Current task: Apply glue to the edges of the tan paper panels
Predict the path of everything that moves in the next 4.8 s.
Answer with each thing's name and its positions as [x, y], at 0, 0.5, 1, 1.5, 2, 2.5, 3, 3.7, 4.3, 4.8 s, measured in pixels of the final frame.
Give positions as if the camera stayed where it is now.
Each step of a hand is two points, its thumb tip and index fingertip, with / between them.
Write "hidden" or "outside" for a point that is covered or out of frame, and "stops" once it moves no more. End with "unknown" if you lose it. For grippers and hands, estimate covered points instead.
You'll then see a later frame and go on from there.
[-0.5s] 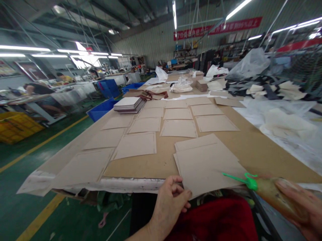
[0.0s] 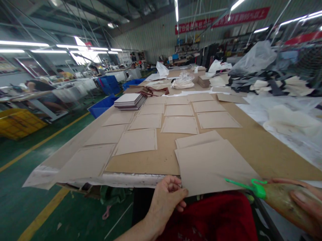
glue bottle with green nozzle: hidden [272, 200] [275, 190] [254, 175] [198, 166] [177, 170] [174, 168] [177, 144] [186, 136] [200, 136]
tan paper panel: [214, 166] [207, 171] [188, 157] [189, 170] [189, 174] [191, 177] [191, 176] [194, 173] [192, 170] [193, 169]
left hand: [187, 191]/[180, 184] [180, 185]/[181, 190] [167, 179]/[175, 187] [170, 182]/[179, 196] [180, 181]/[187, 193] [185, 178]/[186, 187] [185, 178]/[186, 191] [184, 179]/[187, 194] [184, 178]/[186, 198] [185, 177]/[186, 199]

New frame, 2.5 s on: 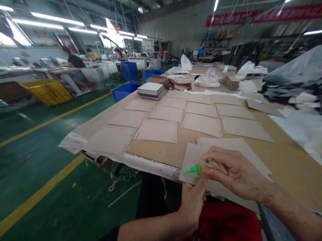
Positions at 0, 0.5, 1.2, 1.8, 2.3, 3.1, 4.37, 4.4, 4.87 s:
glue bottle with green nozzle: [209, 168] [206, 166] [205, 142] [216, 136] [233, 139] [272, 157] [317, 212] [320, 213] [301, 187]
tan paper panel: [214, 178] [213, 177] [217, 175] [216, 172] stops
left hand: [207, 177]/[205, 186] [207, 177]/[205, 190] [206, 178]/[205, 193] [207, 177]/[205, 197] stops
right hand: [207, 169]/[205, 167] [202, 167]/[202, 167] [204, 141]/[206, 143] [212, 135]/[217, 136] [229, 138]/[234, 139] [267, 155]/[268, 157] [307, 209]/[300, 208] [309, 211]/[302, 209] [293, 185]/[287, 180]

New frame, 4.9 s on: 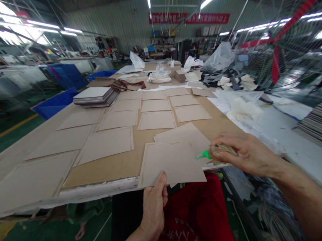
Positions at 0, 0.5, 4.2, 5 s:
glue bottle with green nozzle: [220, 153] [240, 179] [235, 165] [219, 169]
tan paper panel: [171, 163] [170, 163] [215, 103] [215, 103]
tan paper panel: [184, 135] [184, 135] [177, 166] [180, 168]
left hand: [164, 174]/[164, 196] [165, 174]/[164, 197] [153, 146]/[148, 147] [172, 189]/[183, 182]
right hand: [215, 154]/[213, 151] [235, 180]/[227, 173] [241, 155]/[227, 153] [220, 156]/[208, 155]

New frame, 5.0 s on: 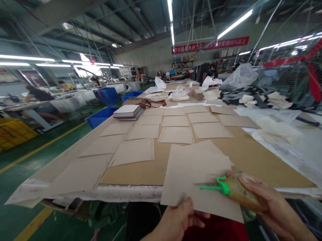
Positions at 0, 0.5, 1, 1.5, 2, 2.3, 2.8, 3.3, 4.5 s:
glue bottle with green nozzle: [242, 192] [220, 186] [198, 179] [193, 177] [197, 157] [194, 148] [195, 148] [227, 148] [254, 166]
tan paper panel: [199, 181] [203, 176] [203, 177] stops
left hand: [190, 201]/[201, 199] [199, 187]/[203, 188] [201, 189]/[204, 192] [202, 191]/[204, 193] [200, 188]/[206, 194] [200, 187]/[206, 193] [200, 187]/[205, 193] [201, 188]/[205, 196] [203, 188]/[206, 199]

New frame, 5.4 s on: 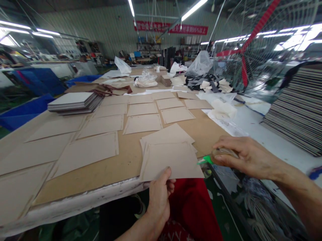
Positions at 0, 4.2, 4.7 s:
tan paper panel: [171, 161] [216, 113] [216, 113]
tan paper panel: [169, 135] [170, 141] [156, 135]
left hand: [170, 169]/[172, 176] [161, 154]/[158, 132] [141, 144]/[135, 149]

